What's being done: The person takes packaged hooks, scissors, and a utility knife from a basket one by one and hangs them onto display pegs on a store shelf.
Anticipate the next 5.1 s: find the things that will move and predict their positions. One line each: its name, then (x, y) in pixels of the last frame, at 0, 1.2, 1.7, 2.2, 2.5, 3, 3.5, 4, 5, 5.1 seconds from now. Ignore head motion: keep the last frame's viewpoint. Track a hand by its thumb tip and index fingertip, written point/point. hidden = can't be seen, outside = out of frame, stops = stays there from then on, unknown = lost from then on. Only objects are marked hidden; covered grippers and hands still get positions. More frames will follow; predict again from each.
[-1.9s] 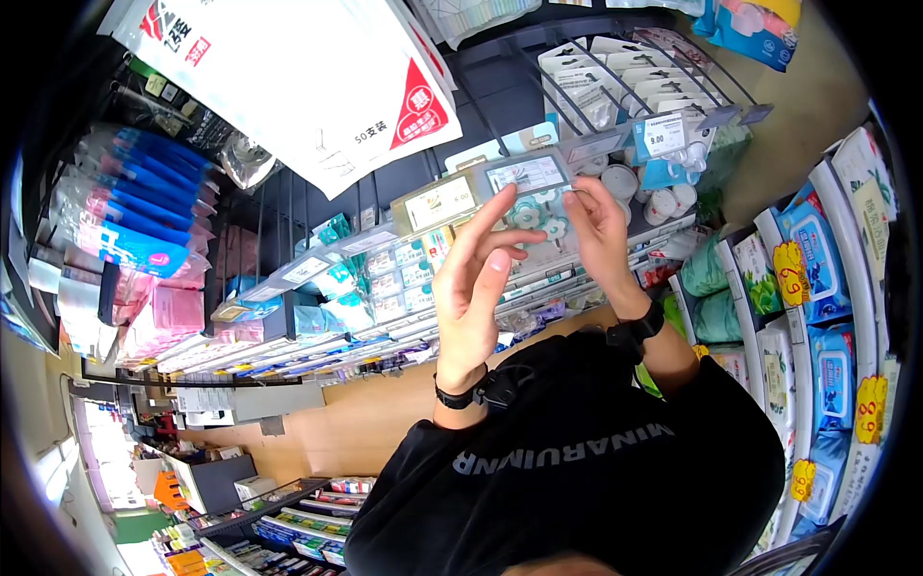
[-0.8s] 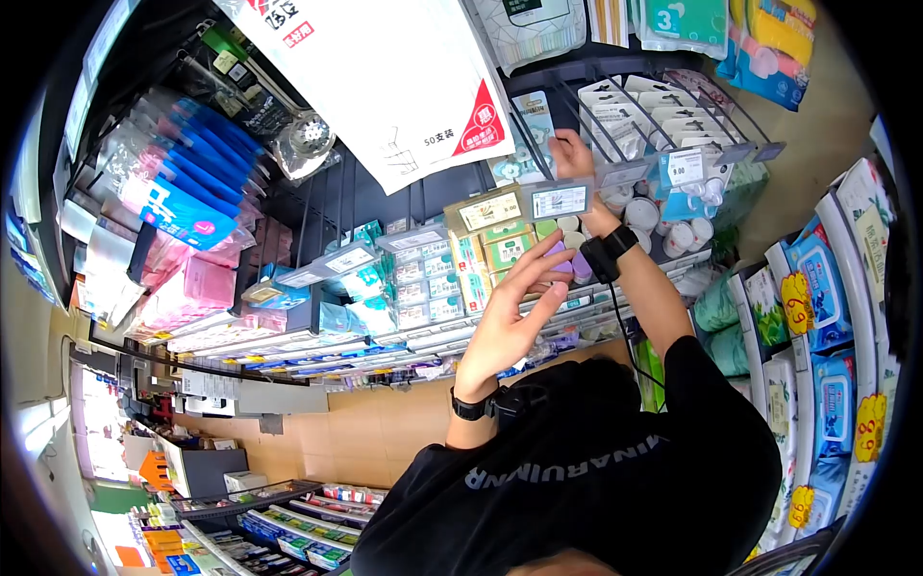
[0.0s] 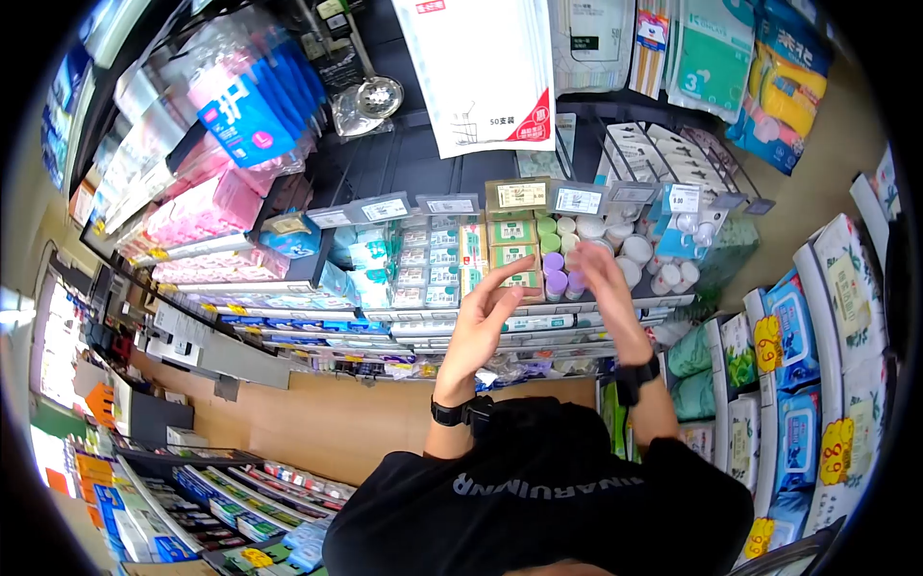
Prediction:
left hand: (519, 290)/(532, 265) (529, 564)/(545, 549) outside outside outside unknown
right hand: (587, 258)/(579, 247) outside/(624, 553) outside outside outside unknown

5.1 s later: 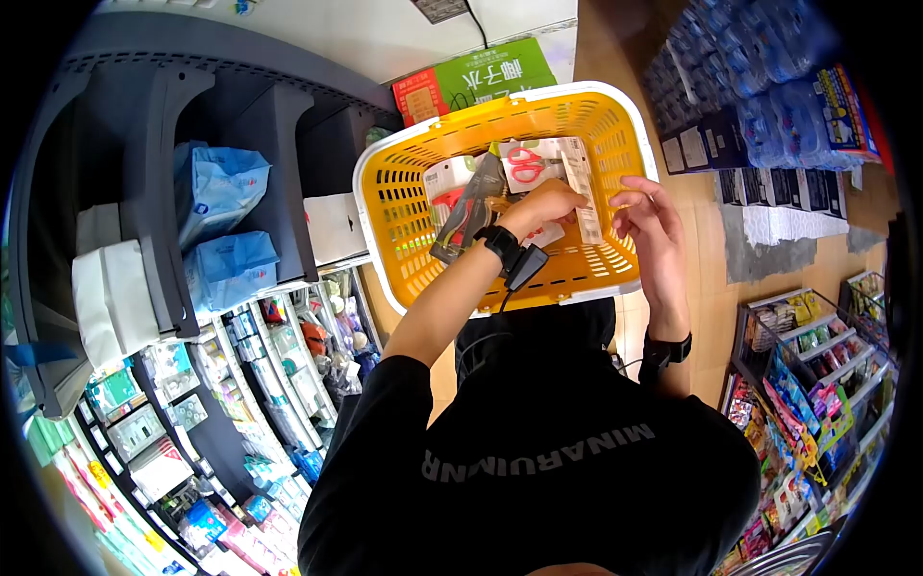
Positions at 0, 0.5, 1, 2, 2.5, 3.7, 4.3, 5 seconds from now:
packaged red utility knife: (581, 192) (540, 189) (492, 196) (462, 209) (477, 190) (346, 431) (350, 522) (301, 500)
left hand: (586, 199)/(583, 208) (533, 215)/(518, 198) (484, 250)/(456, 215) (470, 237)/(465, 216) (451, 215)/(471, 201) (349, 458)/(342, 441) (360, 536)/(355, 528) (296, 512)/(295, 506)
right hand: (638, 210)/(627, 181) (589, 201)/(578, 178) (535, 232)/(522, 199) (514, 258)/(484, 229) (530, 221)/(526, 180) (384, 440)/(367, 430) (369, 524)/(358, 519) (310, 493)/(303, 490)

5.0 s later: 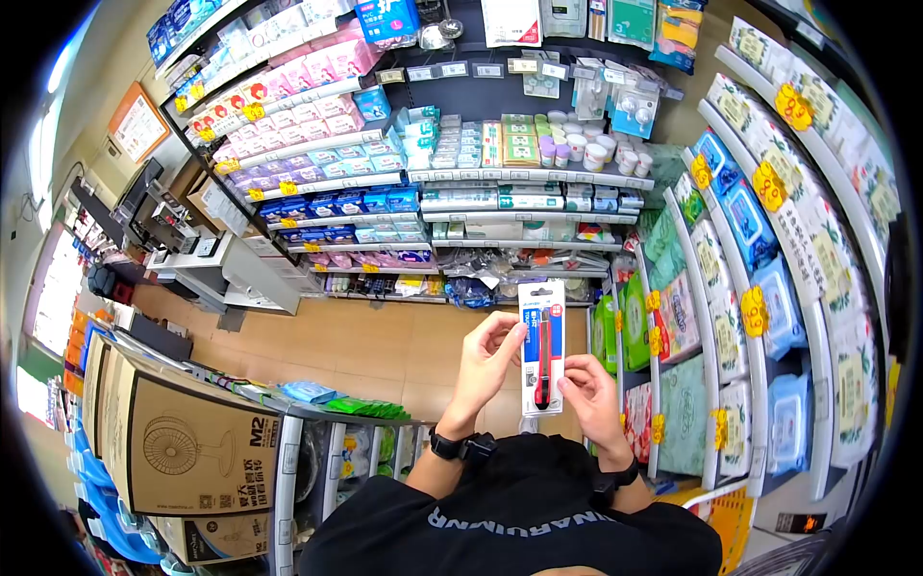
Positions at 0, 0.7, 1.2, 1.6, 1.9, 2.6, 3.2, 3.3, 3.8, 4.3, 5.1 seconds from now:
packaged red utility knife: (542, 348) (525, 216) (478, 122) (496, 101) (521, 105) (524, 87) (516, 72) (516, 70) (525, 87) (526, 89) (519, 78)
left hand: (523, 327)/(528, 324) (511, 213)/(514, 213) (474, 126)/(474, 125) (494, 105)/(493, 102) (511, 85)/(510, 74) (508, 68)/(513, 67) (512, 76)/(516, 68) (512, 78)/(518, 72) (513, 80)/(517, 71) (416, 31)/(422, 30) (386, 41)/(393, 30)
right hand: (562, 381)/(562, 365) (542, 250)/(538, 245) (498, 150)/(496, 150) (514, 133)/(512, 133) (535, 127)/(532, 126) (533, 106)/(531, 107) (532, 105)/(530, 104) (532, 103)/(529, 102) (534, 108)/(535, 105) (535, 92)/(537, 93) (533, 142)/(539, 135)

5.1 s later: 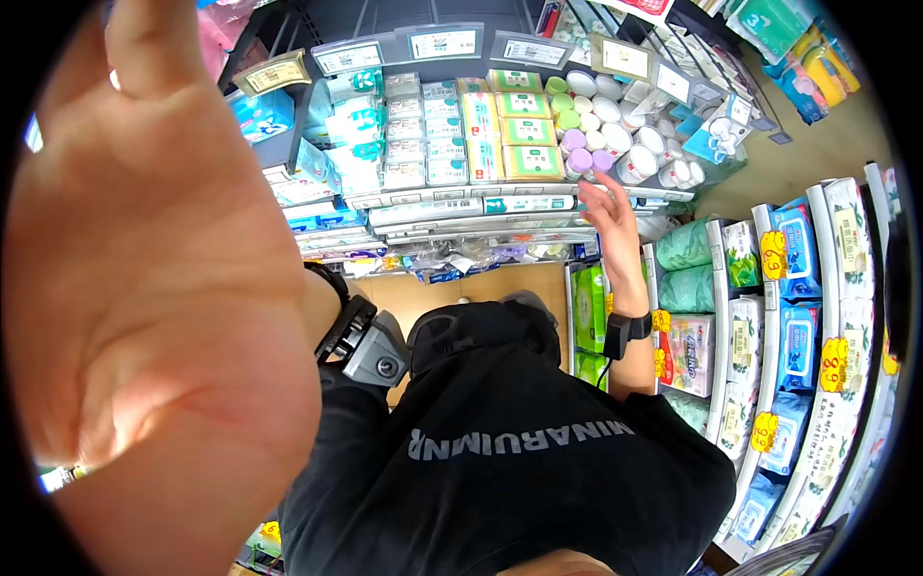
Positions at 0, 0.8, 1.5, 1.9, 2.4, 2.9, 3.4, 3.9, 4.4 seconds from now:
left hand: (114, 244)/(163, 30) (579, 419)/(598, 406) (597, 535)/(603, 524) (584, 567)/(590, 558) outside outside outside (690, 560)/(684, 554) (683, 546)/(678, 538)
right hand: (591, 201)/(595, 176) (663, 419)/(668, 387) (649, 531)/(655, 509) (628, 572)/(638, 554) outside outside outside stops

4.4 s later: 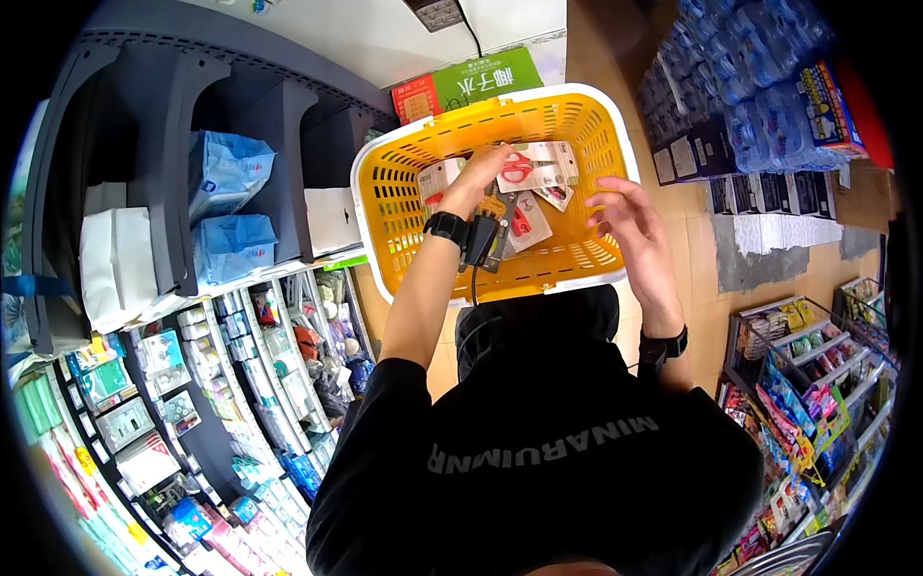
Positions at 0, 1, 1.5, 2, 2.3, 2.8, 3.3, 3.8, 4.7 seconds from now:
red-handled scissors on white card: (535, 166) (539, 165) (547, 177) (537, 171) (530, 146) (523, 135) (507, 139) (476, 152) (503, 151)
left hand: (515, 147)/(518, 149) (519, 152)/(487, 144) (529, 169)/(524, 171) (489, 208)/(493, 195) (493, 218)/(484, 201) (482, 216)/(477, 215) (485, 199)/(477, 163) (451, 189)/(480, 172) (446, 196)/(474, 174)
right hand: (612, 207)/(601, 186) (619, 209)/(610, 186) (624, 209)/(613, 187) (601, 208)/(588, 195) (579, 185)/(567, 164) (571, 173)/(555, 146) (554, 191)/(541, 152) (529, 225)/(509, 184) (584, 194)/(570, 177)

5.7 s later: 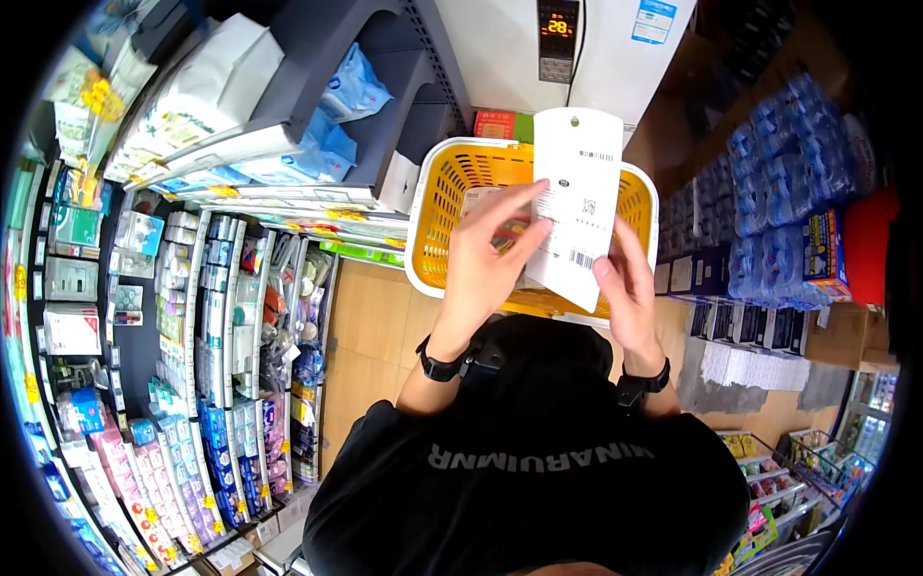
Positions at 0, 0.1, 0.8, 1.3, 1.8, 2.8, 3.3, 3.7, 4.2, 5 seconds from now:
red-handled scissors on white card: (573, 206) (557, 220) (294, 378) (259, 483) (234, 474) (183, 400) (161, 384) (149, 374) (142, 360) (137, 354)
left hand: (550, 228)/(543, 184) (545, 250)/(534, 201) (302, 407)/(323, 413) (263, 505)/(261, 499) (241, 492)/(242, 491) (182, 414)/(178, 414) (160, 397)/(157, 397) (146, 387)/(145, 386) (140, 374)/(137, 371) (137, 369)/(133, 366)
right hand: (596, 263)/(603, 209) (574, 281)/(588, 218) (349, 397)/(333, 373) (294, 480)/(292, 476) (257, 470)/(255, 469) (196, 389)/(198, 390) (171, 374)/(172, 375) (159, 365)/(160, 366) (151, 353)/(152, 354) (145, 346)/(146, 345)

